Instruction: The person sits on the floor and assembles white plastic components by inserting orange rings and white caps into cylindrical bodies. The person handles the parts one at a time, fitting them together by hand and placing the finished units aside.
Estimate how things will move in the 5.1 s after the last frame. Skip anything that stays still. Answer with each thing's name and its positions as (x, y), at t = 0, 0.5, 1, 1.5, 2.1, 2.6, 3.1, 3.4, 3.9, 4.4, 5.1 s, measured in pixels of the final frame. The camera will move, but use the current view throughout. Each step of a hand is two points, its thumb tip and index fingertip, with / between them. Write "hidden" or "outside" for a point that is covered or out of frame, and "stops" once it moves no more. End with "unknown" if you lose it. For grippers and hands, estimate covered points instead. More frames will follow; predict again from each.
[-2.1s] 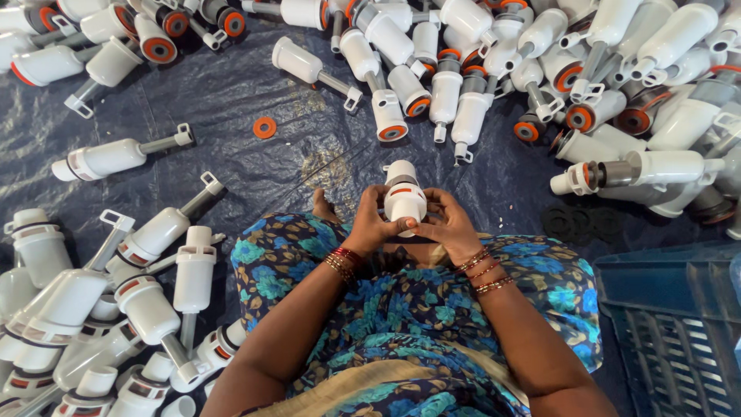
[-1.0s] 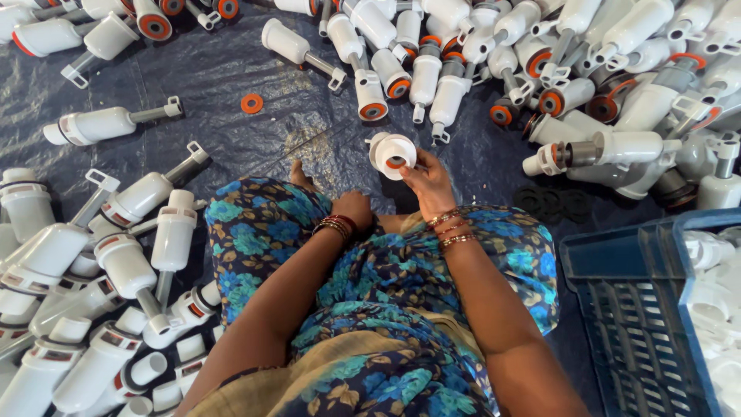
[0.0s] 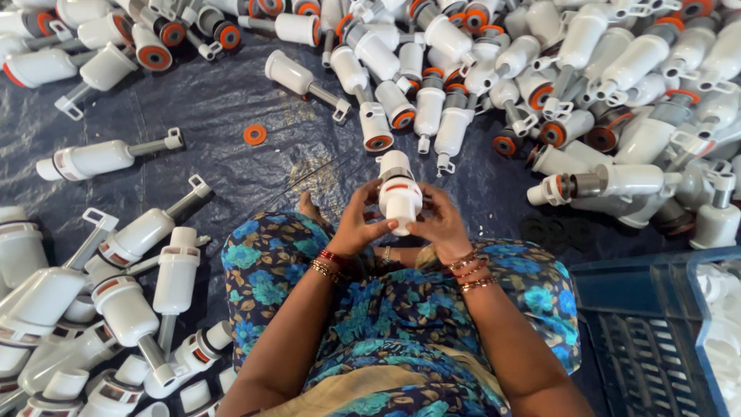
white cylindrical valve body with grey stem: (395, 169) (387, 179) (396, 178) (413, 201) (404, 210) (399, 214) stops
white threaded cap with slots: (401, 202) (396, 208) (396, 209) (357, 198) (353, 194) (355, 199) stops
left hand: (397, 227)/(379, 181) (408, 228)/(385, 192) (409, 232)/(388, 186) (322, 181)/(363, 178) (365, 191)/(367, 184) (370, 194)/(369, 183) (371, 194)/(369, 183) (371, 193)/(370, 184) (371, 193)/(370, 184) (371, 194)/(370, 185) (372, 199)/(368, 192)
right hand: (409, 223)/(417, 187) (407, 230)/(412, 192) (404, 235)/(411, 198) (415, 229)/(430, 180) (403, 231)/(413, 192) (396, 235)/(406, 194) (393, 235)/(403, 196) stops

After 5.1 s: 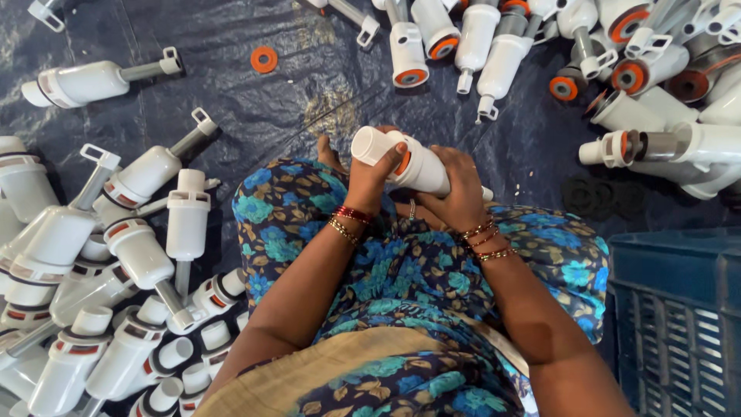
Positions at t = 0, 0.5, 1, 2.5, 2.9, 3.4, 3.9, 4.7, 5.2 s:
white cylindrical valve body with grey stem: (425, 170) (424, 168) (413, 168) (411, 165) (417, 161) (418, 166) (420, 185) (432, 271) (431, 297)
white threaded cap with slots: (380, 149) (378, 149) (377, 145) (374, 147) (365, 144) (371, 148) (371, 168) (362, 262) (368, 278)
left hand: (400, 148)/(396, 138) (399, 144)/(397, 131) (400, 145)/(393, 132) (399, 145)/(387, 132) (384, 137)/(382, 124) (394, 143)/(392, 126) (400, 174)/(393, 142) (404, 291)/(402, 223) (400, 327)/(419, 248)
right hand: (418, 194)/(434, 149) (419, 192)/(434, 146) (451, 162)/(452, 121) (409, 195)/(428, 136) (413, 187)/(431, 136) (405, 193)/(426, 137) (396, 203)/(424, 156) (406, 292)/(430, 227) (403, 333)/(407, 250)

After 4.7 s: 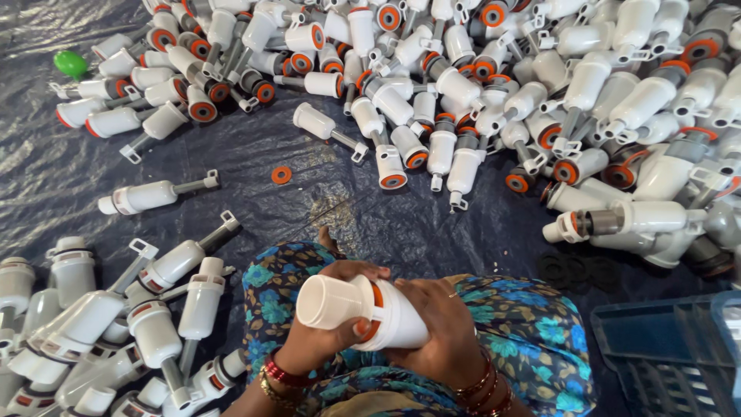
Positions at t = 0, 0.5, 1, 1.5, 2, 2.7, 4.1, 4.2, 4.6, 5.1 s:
white cylindrical valve body with grey stem: (399, 319) (398, 339) (394, 301) (395, 323) (396, 313) (399, 306) (396, 285) (391, 277) (400, 340) (393, 287)
white threaded cap with slots: (338, 305) (341, 315) (341, 281) (337, 307) (356, 284) (365, 266) (351, 262) (345, 259) (350, 327) (351, 279)
left hand: (370, 324)/(371, 277) (365, 353)/(383, 293) (353, 292)/(358, 254) (361, 326)/(357, 290) (366, 309)/(366, 265) (383, 287)/(380, 257) (378, 286)/(369, 245) (380, 268)/(361, 237) (377, 354)/(370, 319) (385, 291)/(356, 243)
right hand: (384, 349)/(397, 283) (379, 383)/(380, 304) (385, 328)/(406, 270) (375, 349)/(387, 287) (377, 345)/(390, 282) (384, 340)/(391, 270) (371, 320)/(382, 257) (370, 302)/(390, 246) (385, 369)/(369, 299) (367, 301)/(390, 260)

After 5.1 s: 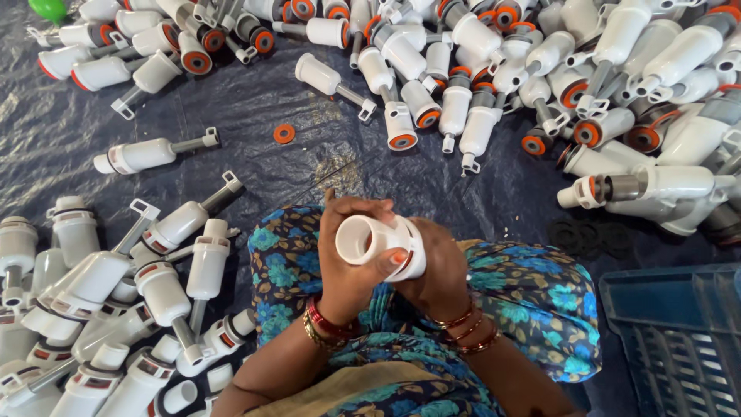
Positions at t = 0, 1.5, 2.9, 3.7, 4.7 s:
white cylindrical valve body with grey stem: (410, 250) (424, 330) (424, 218) hidden hidden
white threaded cap with slots: (368, 241) (388, 380) (431, 212) (425, 203) (424, 201)
black rubber washer: hidden hidden hidden (437, 215) (425, 202)
left hand: (404, 254)/(373, 204) (426, 386)/(417, 360) (445, 228)/(437, 196) (427, 219)/(430, 190) (413, 203)/(425, 172)
right hand: (380, 264)/(405, 222) (395, 343)/(383, 301) (553, 243)/(569, 227) (446, 202)/(442, 195) (438, 210)/(424, 180)

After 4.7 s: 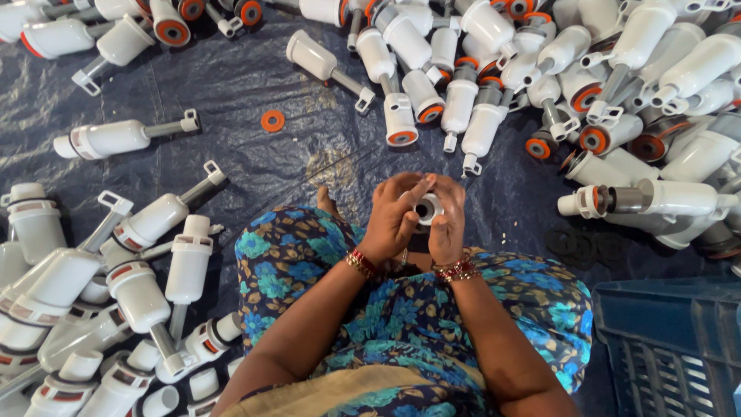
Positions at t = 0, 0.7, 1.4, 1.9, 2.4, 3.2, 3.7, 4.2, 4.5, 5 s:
white threaded cap with slots: (426, 208) (419, 194) (421, 196) (422, 195) (421, 192) (413, 198) (418, 195) (422, 186) (416, 199) (407, 199)
black rubber washer: (427, 210) (420, 196) hidden hidden hidden hidden hidden hidden hidden (406, 203)
left hand: (415, 213)/(429, 178) (421, 218)/(413, 171) (418, 210)/(417, 173) (419, 209)/(419, 174) (419, 205)/(417, 170) (412, 206)/(413, 173) (413, 206)/(414, 171) (421, 207)/(413, 168) (425, 222)/(419, 176) (417, 217)/(411, 178)
right hand: (441, 220)/(425, 183) (539, 260)/(596, 195) (419, 214)/(436, 174) (423, 213)/(433, 174) (429, 207)/(435, 172) (429, 209)/(424, 175) (424, 210)/(426, 172) (429, 207)/(430, 170) (433, 215)/(422, 175) (437, 213)/(434, 172)

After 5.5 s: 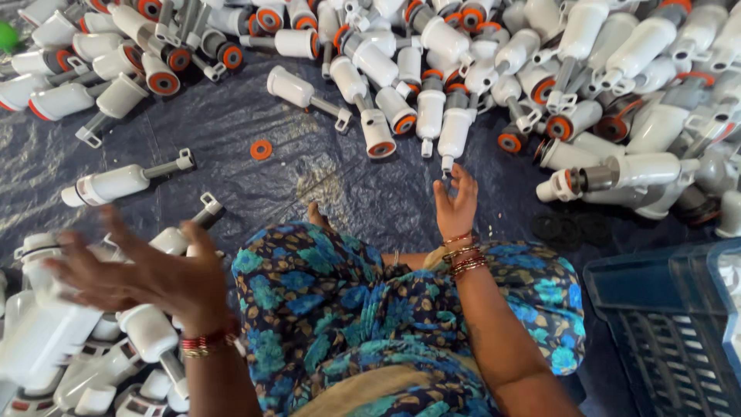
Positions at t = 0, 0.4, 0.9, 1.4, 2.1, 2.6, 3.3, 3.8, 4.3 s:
white cylindrical valve body with grey stem: (41, 342) (49, 377) stops
white threaded cap with slots: (46, 272) (108, 353) stops
black rubber washer: (250, 279) (94, 357) stops
white cylindrical valve body with grey stem: (455, 132) (455, 132) (453, 127) (422, 160) (405, 211) (424, 205) (399, 193) stops
left hand: (187, 210)/(116, 204) (400, 207)/(391, 179) (405, 224)/(400, 205) (381, 189)/(371, 179) (380, 187)/(377, 197) (389, 194)/(392, 200) (362, 206)/(359, 200) (374, 208)/(374, 198) (394, 204)/(396, 197)
right hand: (434, 180)/(453, 163) (433, 177)/(443, 145) (430, 166)/(439, 150) (526, 176)/(521, 173) (476, 186)/(467, 186) (487, 179)/(479, 180) (624, 236)/(638, 227) (738, 273)/outside (668, 244)/(693, 244)

